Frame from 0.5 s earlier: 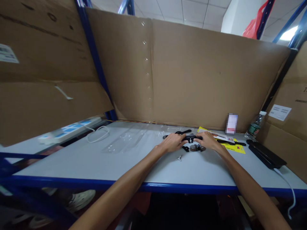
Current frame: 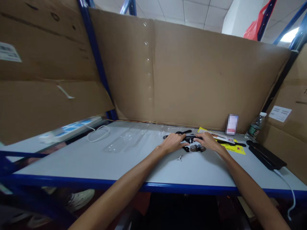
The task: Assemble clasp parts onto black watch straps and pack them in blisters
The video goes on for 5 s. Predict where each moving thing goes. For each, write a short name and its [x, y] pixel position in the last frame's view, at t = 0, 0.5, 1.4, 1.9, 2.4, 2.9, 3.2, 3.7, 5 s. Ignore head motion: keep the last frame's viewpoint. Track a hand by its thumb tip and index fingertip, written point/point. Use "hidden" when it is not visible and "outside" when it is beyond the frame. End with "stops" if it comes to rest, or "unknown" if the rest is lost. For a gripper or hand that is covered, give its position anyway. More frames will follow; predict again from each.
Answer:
left hand: [188, 144]/[183, 140] [187, 141]/[184, 141] [186, 140]/[184, 140] [186, 141]/[184, 140] [186, 141]/[184, 140] [186, 140]/[184, 141] [186, 140]/[184, 140] [185, 140]/[184, 141] [187, 138]/[183, 139]
right hand: [194, 139]/[195, 142] [195, 140]/[196, 142] [194, 139]/[194, 140] [194, 139]/[195, 141] [194, 139]/[195, 142] [194, 139]/[195, 142] [194, 140]/[194, 141] [194, 140]/[194, 142] [195, 135]/[195, 135]

